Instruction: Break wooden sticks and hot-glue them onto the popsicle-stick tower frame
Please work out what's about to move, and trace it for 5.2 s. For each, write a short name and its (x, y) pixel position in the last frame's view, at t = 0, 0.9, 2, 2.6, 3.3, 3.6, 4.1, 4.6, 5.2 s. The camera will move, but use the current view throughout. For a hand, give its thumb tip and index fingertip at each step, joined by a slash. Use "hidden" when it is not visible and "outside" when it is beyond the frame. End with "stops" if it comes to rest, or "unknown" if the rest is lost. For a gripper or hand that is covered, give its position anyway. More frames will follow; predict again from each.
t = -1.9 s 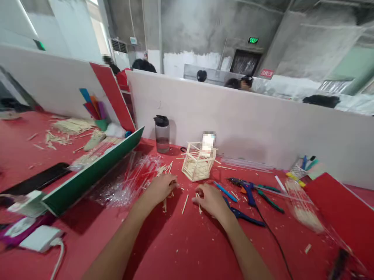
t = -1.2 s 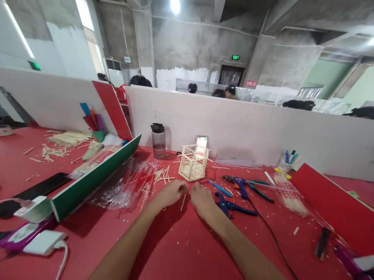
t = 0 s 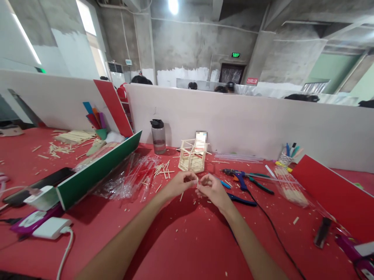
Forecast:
blue-handled cutting pliers: (233, 202) (233, 202) (226, 203) (220, 195) (208, 189) stops
short wooden stick: (195, 184) (198, 181) (197, 183) (193, 181) (190, 187) stops
thin wooden stick: (199, 185) (201, 184) (203, 192) hidden hidden hidden hidden hidden hidden
left hand: (199, 182)/(198, 184) (202, 181)/(202, 179) (199, 179)/(198, 180) (193, 179)/(193, 179) (192, 183)/(192, 184) (191, 183)/(191, 184) (190, 183)/(191, 185) (188, 187)/(189, 188) (191, 185)/(188, 186)
right hand: (197, 185)/(203, 183) (200, 186)/(205, 184) (210, 192)/(216, 182) (221, 202)/(217, 195) (210, 192)/(208, 191) stops

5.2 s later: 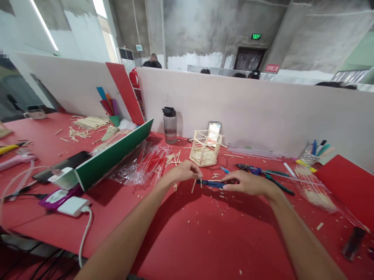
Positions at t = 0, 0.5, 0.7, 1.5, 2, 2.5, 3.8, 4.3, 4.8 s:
blue-handled cutting pliers: (217, 184) (218, 185) (218, 184) (218, 183) (218, 182) (230, 182) (225, 181) stops
short wooden stick: (201, 181) (201, 181) (202, 181) (201, 181) (202, 180) (213, 177) (208, 173) stops
left hand: (204, 179)/(201, 179) (203, 177)/(203, 179) (203, 177)/(202, 180) (202, 177)/(202, 179) (202, 174)/(202, 175) (205, 185)/(207, 182) (211, 181)/(213, 172) (213, 181)/(213, 173) (208, 179)/(212, 171)
right hand: (223, 188)/(220, 187) (223, 189)/(220, 187) (223, 188)/(220, 187) (224, 187)/(220, 188) (224, 187)/(220, 186) (234, 187)/(229, 182) (228, 186)/(222, 182) (227, 185)/(221, 181) (226, 185)/(218, 182)

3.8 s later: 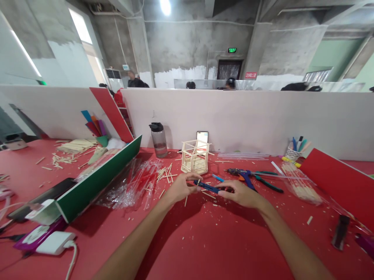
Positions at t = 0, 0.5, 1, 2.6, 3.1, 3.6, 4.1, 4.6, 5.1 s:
blue-handled cutting pliers: (213, 189) (212, 188) (211, 188) (227, 191) (239, 210) stops
short wooden stick: (198, 183) (197, 182) (196, 182) (196, 190) (197, 184) (189, 178) hidden hidden hidden
thin wooden stick: hidden hidden hidden (208, 195) (208, 195) (209, 187) (211, 185) (212, 182) (211, 182)
left hand: (202, 191)/(203, 181) (203, 190)/(203, 182) (198, 189)/(202, 181) (195, 193)/(200, 195) (201, 185)/(200, 186) (192, 179)/(195, 179) (182, 182)/(186, 186) (155, 170)/(161, 167) (190, 181)/(195, 179)
right hand: (218, 193)/(213, 191) (217, 193)/(212, 190) (215, 193)/(209, 191) (227, 194)/(234, 189) (211, 195)/(210, 186) (209, 186)/(204, 182) (213, 186)/(207, 182) (215, 186)/(209, 183) (213, 184)/(210, 185)

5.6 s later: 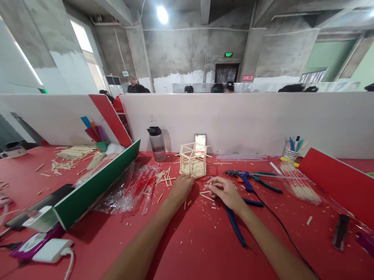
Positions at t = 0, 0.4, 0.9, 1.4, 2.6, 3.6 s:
left hand: (191, 183)/(194, 183) (192, 185)/(196, 187) (207, 185)/(205, 185) (207, 185)/(206, 186) (208, 186)/(205, 187) (176, 190)/(180, 192)
right hand: (208, 186)/(208, 186) (210, 184)/(211, 182) (207, 186)/(208, 185) (207, 186)/(208, 186) (207, 187)/(211, 186) (200, 211)/(197, 214)

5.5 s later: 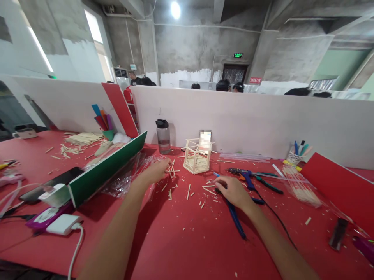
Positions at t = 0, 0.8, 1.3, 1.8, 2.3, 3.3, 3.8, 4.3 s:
short wooden stick: hidden hidden (199, 190) (204, 176) (205, 175) (207, 182) stops
right hand: (217, 183)/(213, 184) (208, 189)/(209, 192) (213, 180)/(213, 180) (208, 183)/(207, 181) (209, 181)/(207, 182) (214, 177)/(215, 179) stops

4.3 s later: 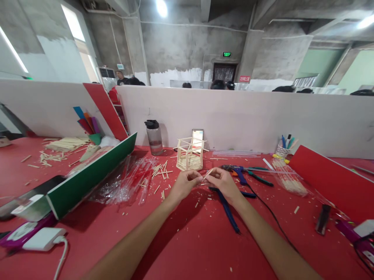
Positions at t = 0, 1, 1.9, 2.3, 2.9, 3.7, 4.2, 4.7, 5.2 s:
blue-handled cutting pliers: (229, 201) (229, 201) (229, 201) (229, 201) (229, 201) (225, 188) (208, 190) (203, 188) (199, 188)
short wooden stick: (200, 179) (201, 178) (200, 176) (199, 178) (200, 174) (194, 168) (191, 167) stops
left hand: (205, 178)/(202, 181) (205, 176)/(203, 177) (205, 176)/(203, 179) (203, 178)/(202, 182) (198, 175)/(197, 179) (194, 170)/(192, 172) stops
right hand: (205, 176)/(208, 177) (206, 174)/(212, 173) (205, 174)/(210, 174) (203, 176)/(208, 175) (212, 171)/(215, 168) (220, 189)/(225, 192) (204, 186)/(207, 192) (202, 185)/(204, 189) (200, 186)/(203, 191)

